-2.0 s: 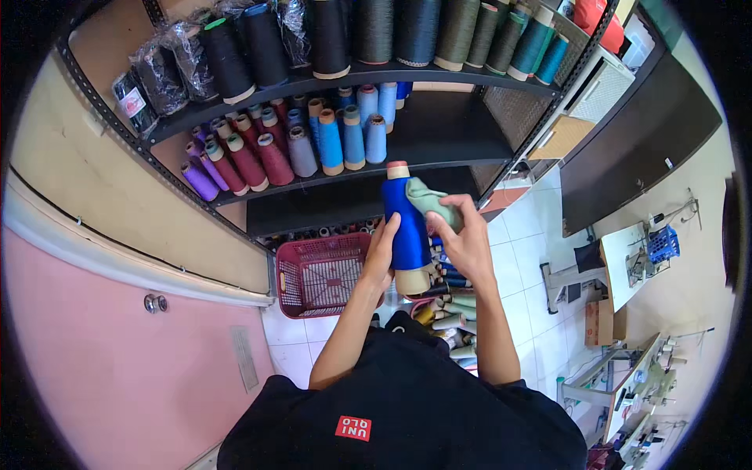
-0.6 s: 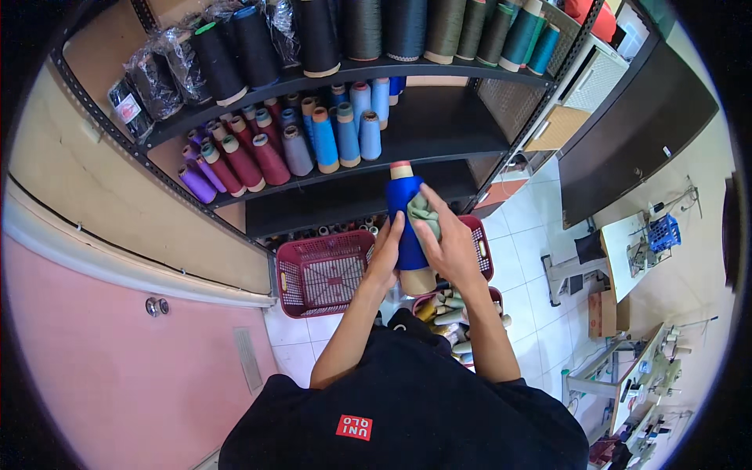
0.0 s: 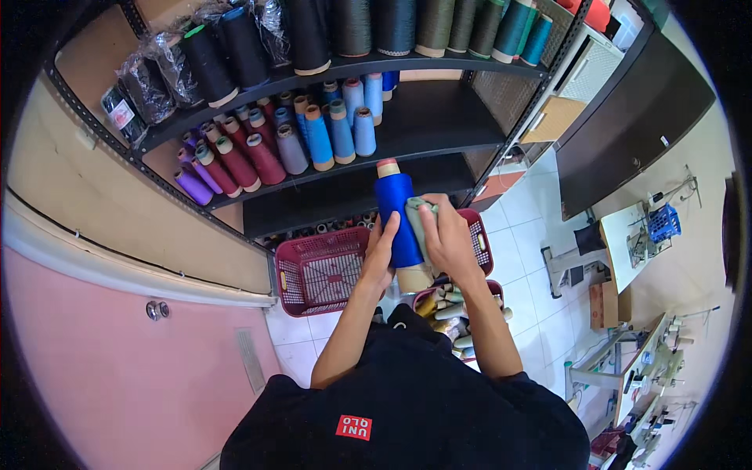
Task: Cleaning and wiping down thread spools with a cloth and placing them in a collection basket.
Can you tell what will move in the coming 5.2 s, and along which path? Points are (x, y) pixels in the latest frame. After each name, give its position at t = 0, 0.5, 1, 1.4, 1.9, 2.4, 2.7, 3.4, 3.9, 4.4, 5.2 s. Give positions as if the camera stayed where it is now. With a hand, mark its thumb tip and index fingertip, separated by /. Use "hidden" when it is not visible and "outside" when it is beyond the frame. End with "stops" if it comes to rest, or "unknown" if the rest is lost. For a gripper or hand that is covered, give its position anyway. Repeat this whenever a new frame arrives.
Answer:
royal blue thread cone with red tip: (401, 226) (402, 222) (394, 219) (394, 219) (402, 219) (421, 218) (425, 217) (428, 209) (428, 213) (427, 226) (428, 224)
light green cloth: (419, 223) (421, 220) (424, 219) (422, 220) (431, 215) (450, 205) (428, 182) (475, 192) (464, 200) (464, 195) (450, 211)
left hand: (389, 213)/(397, 207) (386, 207)/(400, 208) (379, 205)/(393, 204) (374, 205)/(396, 208) (392, 207)/(402, 208) (421, 207)/(413, 197) (445, 220)/(419, 191) (444, 223)/(409, 192) (444, 226)/(412, 192) (441, 233)/(417, 203) (418, 209)/(422, 209)
right hand: (421, 209)/(423, 202) (422, 203)/(424, 195) (425, 204)/(428, 198) (421, 203)/(423, 197) (434, 199)/(436, 193) (455, 184)/(454, 179) (425, 187)/(429, 169) (476, 185)/(478, 178) (462, 192)/(463, 183) (466, 180)/(464, 174) (456, 201)/(455, 191)

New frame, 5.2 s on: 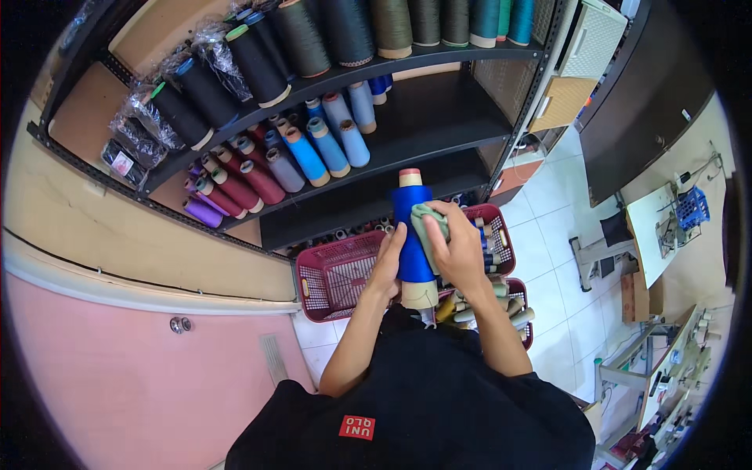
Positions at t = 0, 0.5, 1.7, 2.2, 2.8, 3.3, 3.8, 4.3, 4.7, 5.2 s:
royal blue thread cone with red tip: (415, 237) (414, 231) (398, 231) (400, 230) (407, 233) (404, 228) (402, 235) (404, 244) (398, 248) (394, 237)
light green cloth: (427, 228) (430, 224) (435, 226) (435, 226) (436, 227) (442, 227) (435, 223) (406, 221) (403, 220) (398, 222)
left hand: (399, 223)/(410, 221) (399, 221)/(411, 219) (386, 226)/(402, 226) (391, 229)/(399, 226) (392, 229)/(407, 228) (393, 229)/(405, 224) (390, 229)/(400, 222) (393, 232)/(400, 227) (401, 244)/(397, 227) (413, 252)/(380, 225)
right hand: (431, 217)/(432, 204) (433, 213)/(435, 203) (437, 213)/(441, 202) (437, 215)/(441, 203) (434, 215)/(438, 205) (442, 214)/(445, 206) (436, 212)/(441, 200) (405, 219)/(409, 203) (401, 216)/(405, 200) (399, 227)/(402, 208)

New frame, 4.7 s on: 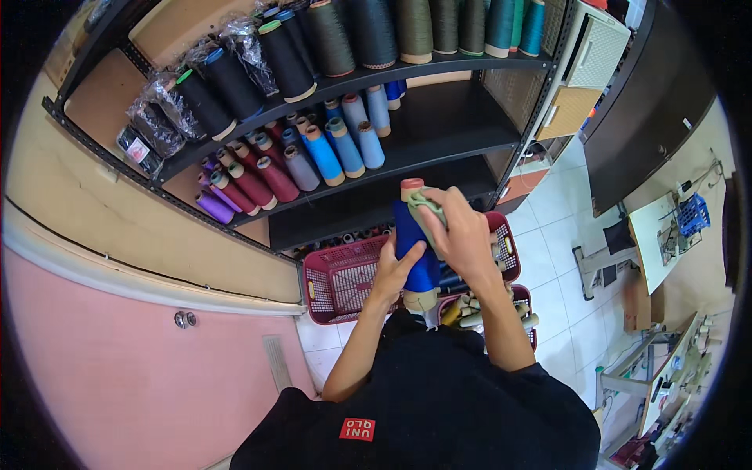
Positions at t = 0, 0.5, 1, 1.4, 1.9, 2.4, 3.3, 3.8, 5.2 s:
royal blue thread cone with red tip: (416, 244) (412, 233) (409, 239) (419, 247) (420, 244) (418, 243) (417, 230) (412, 223) (409, 223)
light green cloth: (425, 214) (421, 215) (453, 218) (469, 217) (445, 235) (448, 232) (450, 229) (455, 234) (450, 256)
left hand: (420, 240)/(414, 225) (431, 248)/(399, 222) (427, 250)/(398, 225) (432, 263)/(413, 227) (419, 243)/(416, 225) (399, 231)/(420, 232) (400, 224)/(417, 223) (394, 216)/(419, 219) (396, 218)/(422, 223)
right hand: (424, 210)/(428, 195) (422, 220)/(425, 202) (451, 211)/(456, 197) (467, 206)/(469, 198) (449, 225)/(450, 211) (447, 222)/(450, 211) (453, 215)/(456, 207) (454, 226)/(458, 212) (465, 273)/(452, 250)

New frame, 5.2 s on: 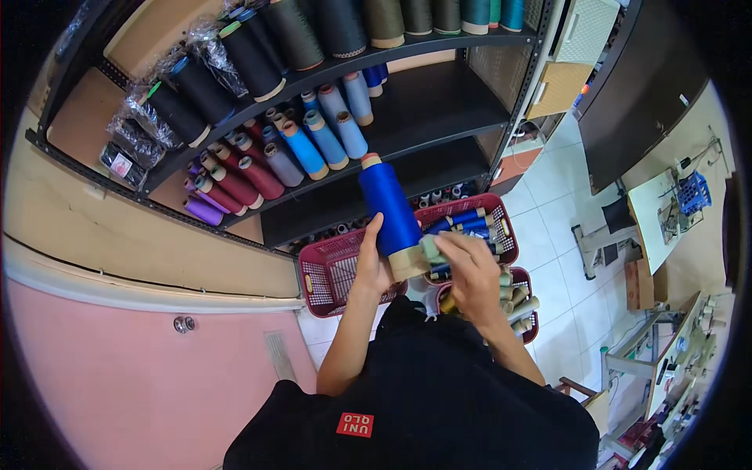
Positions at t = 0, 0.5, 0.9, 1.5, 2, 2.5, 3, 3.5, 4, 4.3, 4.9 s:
royal blue thread cone with red tip: (391, 214) (402, 212) (399, 211) (401, 214) (398, 213) (391, 211) (387, 206) (390, 205) (385, 198) (395, 163) (393, 97)
light green cloth: (432, 248) (417, 266) (441, 252) (427, 266) (432, 264) (430, 253) (430, 248) (431, 245) (447, 251) (442, 203) (417, 130)
left hand: (376, 211)/(405, 213) (378, 208)/(415, 215) (371, 205)/(408, 202) (387, 212)/(413, 213) (376, 217)/(414, 210) (370, 214)/(410, 208) (370, 212)/(405, 204) (369, 207)/(406, 204) (370, 209)/(400, 207) (411, 194)/(391, 173) (409, 113)/(381, 101)
right hand: (450, 264)/(434, 242) (440, 274)/(424, 252) (456, 264)/(446, 241) (444, 277)/(428, 258) (448, 275)/(435, 255) (447, 269)/(432, 251) (450, 266)/(432, 242) (447, 259)/(434, 237) (454, 260)/(445, 240) (448, 209)/(442, 177) (419, 122)/(412, 106)

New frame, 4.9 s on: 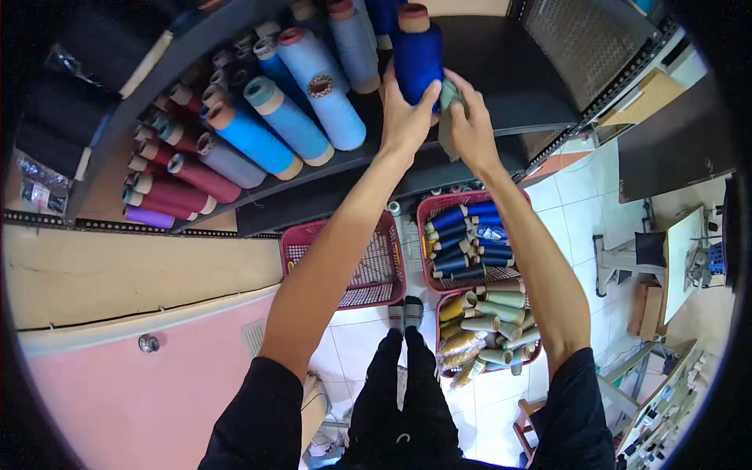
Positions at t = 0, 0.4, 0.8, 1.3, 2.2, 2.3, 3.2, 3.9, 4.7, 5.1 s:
royal blue thread cone with red tip: (417, 59) (406, 41) (393, 38) hidden hidden hidden hidden (387, 34) stops
light green cloth: (448, 114) (436, 55) (417, 55) (425, 84) (472, 236) (461, 229) (467, 240) (486, 329) (515, 383) (476, 292)
dark blue thread cone with teal tip: (447, 219) (447, 219) (447, 219) (447, 219) (447, 219) (439, 216) (443, 222) (458, 256) (427, 260) (421, 275)
left hand: (440, 87)/(392, 59) (427, 59)/(381, 51) (419, 62)/(383, 53) (415, 54)/(385, 46) (436, 224)/(439, 232) (424, 220)/(426, 227) (437, 227)/(423, 227) (395, 247)/(386, 211) (397, 265)/(437, 249) (381, 281)/(430, 270)
right hand: (453, 103)/(444, 74) (433, 61)/(429, 39) (416, 56)/(415, 38) (416, 53)/(413, 35) (470, 232)/(473, 225) (456, 226)/(459, 219) (467, 230)/(461, 227) (499, 298)/(488, 299) (500, 387)/(543, 374) (472, 300)/(484, 259)

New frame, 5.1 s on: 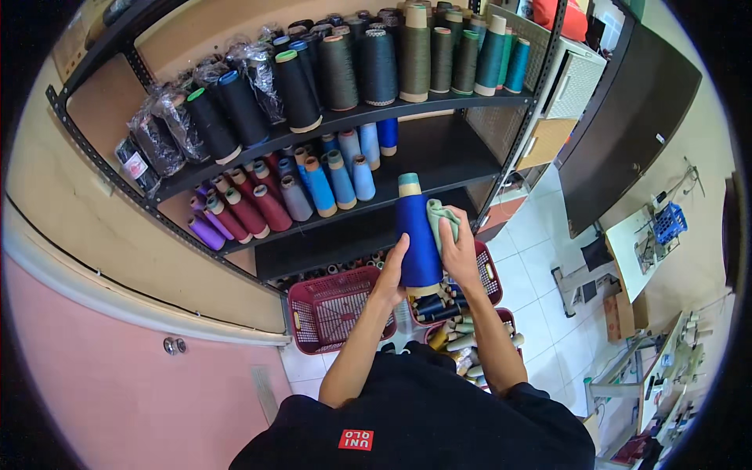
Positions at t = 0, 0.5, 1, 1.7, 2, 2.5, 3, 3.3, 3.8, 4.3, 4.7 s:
light green cloth: (441, 221) (419, 216) (411, 214) (418, 223) (416, 223) (424, 224) (425, 224) (414, 228) (404, 231) (404, 234) (430, 226)
dark blue thread cone with teal tip: (417, 237) (412, 239) (407, 244) (403, 252) stops
left hand: (400, 235)/(421, 239) (395, 236)/(414, 236) (393, 235)/(410, 235) (394, 243)/(404, 243) (381, 241)/(402, 241) (382, 244)/(403, 245) (382, 240)/(402, 243) (394, 246)/(404, 246) (389, 244)/(399, 240) (389, 247)/(405, 248) (399, 251)/(402, 238)
right hand: (439, 221)/(441, 209) (422, 220)/(421, 201) (415, 215)/(411, 198) (420, 218)/(417, 208) (419, 213)/(416, 199) (425, 213)/(425, 201) (430, 212)/(427, 197) (417, 220)/(413, 207) (404, 238)/(404, 220) (406, 235)/(403, 219) (431, 223)/(430, 208)

